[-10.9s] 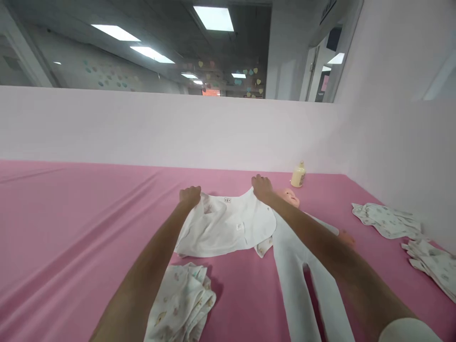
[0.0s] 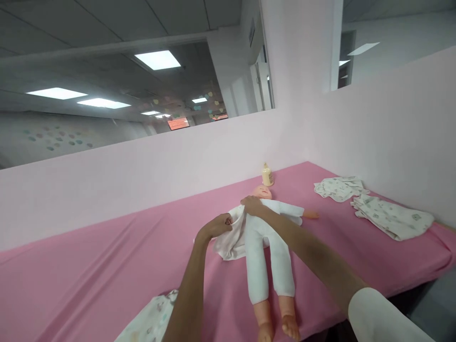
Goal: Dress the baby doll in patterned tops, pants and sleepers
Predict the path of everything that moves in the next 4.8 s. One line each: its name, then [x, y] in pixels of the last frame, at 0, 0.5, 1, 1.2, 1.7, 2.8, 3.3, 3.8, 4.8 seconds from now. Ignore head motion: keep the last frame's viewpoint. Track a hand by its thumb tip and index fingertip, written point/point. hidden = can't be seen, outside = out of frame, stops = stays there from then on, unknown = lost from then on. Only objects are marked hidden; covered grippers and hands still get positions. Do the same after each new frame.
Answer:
white patterned long-sleeved baby top: [232, 236] [241, 233] [282, 223] [281, 220] [283, 221] [283, 232] [282, 230] [289, 224] [289, 220]
baby doll with white cloth body: [265, 228] [267, 225] [261, 225] [261, 223] [259, 224] hidden [258, 224] stops
left hand: [229, 231]/[229, 226] [267, 208]/[266, 202] [282, 209]/[284, 202] [280, 205]/[281, 198] [277, 204]/[279, 198] unknown
right hand: [248, 206]/[244, 208] [312, 219]/[313, 227] [290, 234]/[293, 228] [284, 235]/[286, 233] [295, 225]/[299, 228] [283, 213]/[285, 202] [289, 208]/[287, 206] [300, 200]/[304, 199] [291, 204]/[290, 202]

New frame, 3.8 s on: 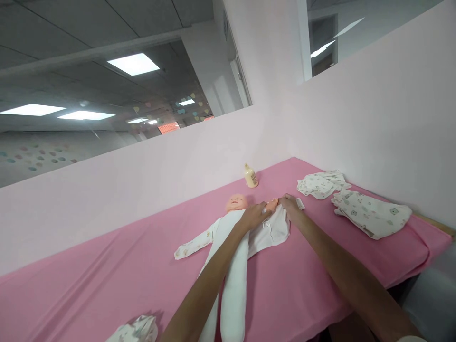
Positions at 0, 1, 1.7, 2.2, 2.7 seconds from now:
white patterned long-sleeved baby top: [264, 232] [263, 229] [261, 224] [251, 224] [252, 224]
left hand: [272, 211]/[267, 214] [263, 215]/[262, 212] [216, 239]/[211, 238] [208, 249]/[205, 257] [214, 245]/[212, 254]
right hand: [279, 202]/[283, 201] [268, 209]/[267, 207] [279, 229]/[278, 230] [261, 224]/[265, 228] [257, 228]/[262, 231]

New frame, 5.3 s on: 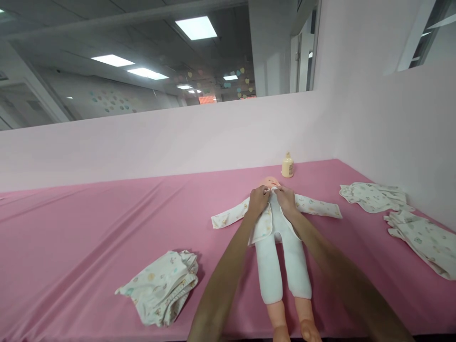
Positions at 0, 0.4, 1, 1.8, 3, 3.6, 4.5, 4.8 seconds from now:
white patterned long-sleeved baby top: [268, 213] [268, 213] [268, 215] [268, 215] [271, 209] [272, 209] [274, 205] [274, 206]

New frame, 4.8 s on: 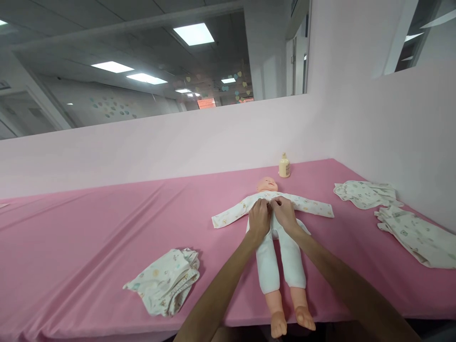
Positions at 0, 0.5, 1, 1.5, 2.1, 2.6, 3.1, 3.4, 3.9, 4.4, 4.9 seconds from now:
left hand: [265, 208]/[269, 210] [266, 208]/[269, 210] [265, 202]/[268, 209] [265, 202]/[267, 208] [268, 215]/[267, 215] [262, 222]/[265, 218] [265, 212]/[267, 214] [269, 211]/[271, 216] [269, 217]/[272, 222] [269, 216]/[271, 223] [268, 214]/[268, 222]
right hand: [274, 201]/[270, 206] [272, 205]/[267, 209] [273, 207]/[267, 203] [272, 211]/[266, 205] [284, 215]/[280, 214] [285, 217]/[280, 218] [282, 212]/[275, 212] [279, 211]/[273, 211] [277, 213]/[270, 215] [276, 214]/[269, 218] [275, 218]/[266, 218]

